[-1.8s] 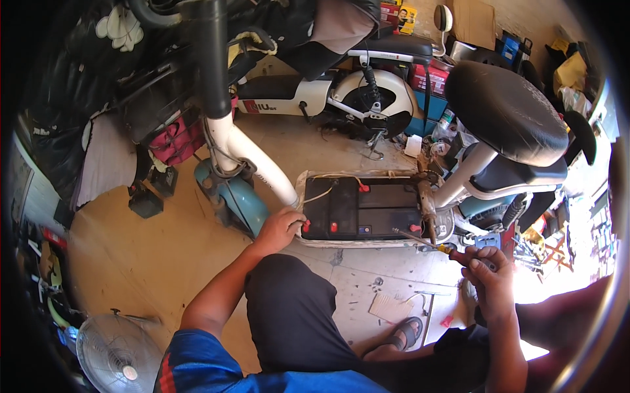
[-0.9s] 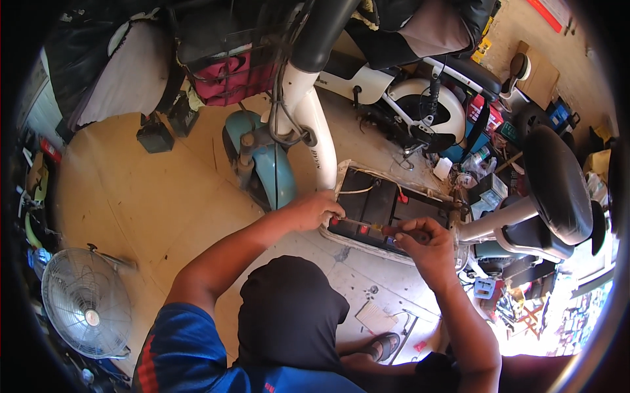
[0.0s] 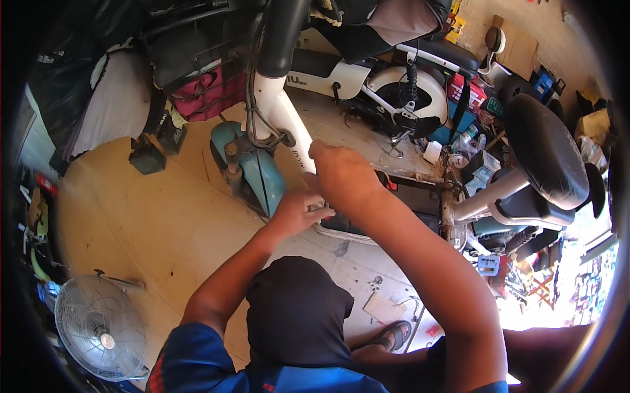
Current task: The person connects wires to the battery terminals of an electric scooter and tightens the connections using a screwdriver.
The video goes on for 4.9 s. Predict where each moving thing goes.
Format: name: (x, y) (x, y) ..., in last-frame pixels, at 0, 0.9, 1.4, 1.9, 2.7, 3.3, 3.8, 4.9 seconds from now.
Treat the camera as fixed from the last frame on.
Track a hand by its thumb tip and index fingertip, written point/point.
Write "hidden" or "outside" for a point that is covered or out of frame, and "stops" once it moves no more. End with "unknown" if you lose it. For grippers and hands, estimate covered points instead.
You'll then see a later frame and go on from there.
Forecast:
left hand: (330, 210)/(332, 203) (329, 203)/(327, 206) (312, 205)/(315, 196) (318, 199)/(321, 195) (320, 207)/(326, 196) (331, 217)/(327, 201) (326, 220)/(324, 195) (327, 221)/(327, 205)
right hand: (314, 177)/(319, 160) (327, 183)/(323, 162) (333, 184)/(336, 166) (327, 187)/(328, 165) (328, 185)/(328, 161) (329, 176)/(325, 148) (324, 185)/(320, 151) (320, 186)/(322, 153)

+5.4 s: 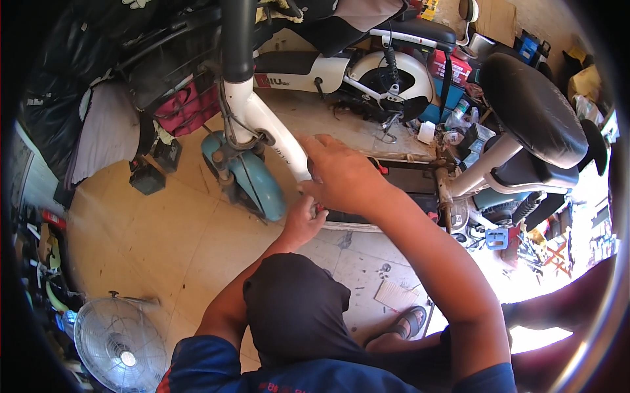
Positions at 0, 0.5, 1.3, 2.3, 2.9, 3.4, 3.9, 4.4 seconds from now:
screwdriver with yellow collar: (314, 172) (314, 173) (313, 172) (318, 168) (312, 187) (306, 165) (319, 172) (312, 168)
cream battery wire with red terminal caps: hidden hidden hidden hidden hidden (350, 158) (347, 150) (337, 148)
right hand: (306, 173)/(303, 142) (307, 179)/(307, 150) (308, 177)/(305, 154) (310, 169)/(320, 157) (278, 181)/(291, 180) (288, 145)/(297, 164) (297, 152)/(315, 170) (285, 159)/(302, 177)

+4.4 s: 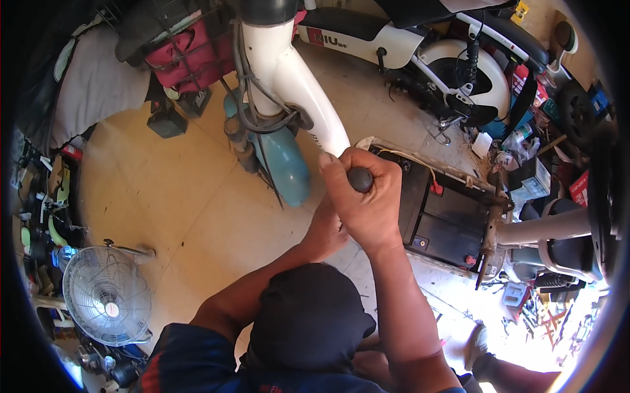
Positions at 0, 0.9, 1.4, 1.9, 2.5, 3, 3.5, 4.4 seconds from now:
screwdriver with yellow collar: (359, 181) (504, 288) (486, 341) (467, 331) (480, 282) (375, 214) (373, 216) (465, 326)
cream battery wire with red terminal caps: (399, 154) (396, 183) (400, 186) (400, 181) stops
left hand: (360, 207)/(356, 193) (349, 209)/(353, 205) (341, 216)/(353, 209) (354, 204)/(348, 202) (355, 200)/(352, 199) (337, 195)/(342, 193) (340, 198)/(346, 195) (370, 211)/(367, 189)
right hand: (323, 157)/(342, 189) (470, 276)/(486, 289) (503, 327)/(492, 328) (477, 317)/(476, 318) (443, 322)/(443, 292) (363, 218)/(370, 202) (364, 217)/(363, 207) (454, 324)/(459, 314)

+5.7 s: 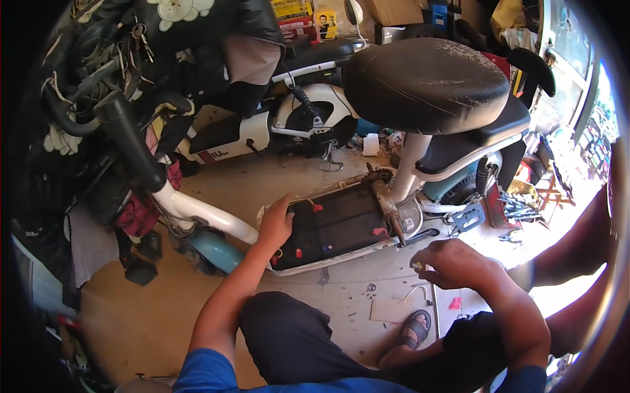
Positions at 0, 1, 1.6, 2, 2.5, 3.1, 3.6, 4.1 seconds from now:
screwdriver with yellow collar: (418, 266) (419, 266) (407, 257) (404, 242) (289, 188) (294, 195) (285, 194) (264, 210)
cream battery wire with red terminal caps: (297, 201) (293, 203) (294, 203) (294, 204) (278, 208) (278, 206) (270, 208) (300, 202)
left hand: (291, 214)/(287, 193) (285, 215)/(286, 206) (298, 223)/(291, 209) (299, 231)/(290, 214) (294, 238)/(288, 222) stops
right hand: (424, 275)/(419, 264) (423, 272)/(419, 263) (401, 271)/(399, 260) (380, 265)/(381, 249) (273, 197)/(278, 186) (287, 204)/(288, 199) (275, 204)/(275, 196) (262, 214)/(263, 205)

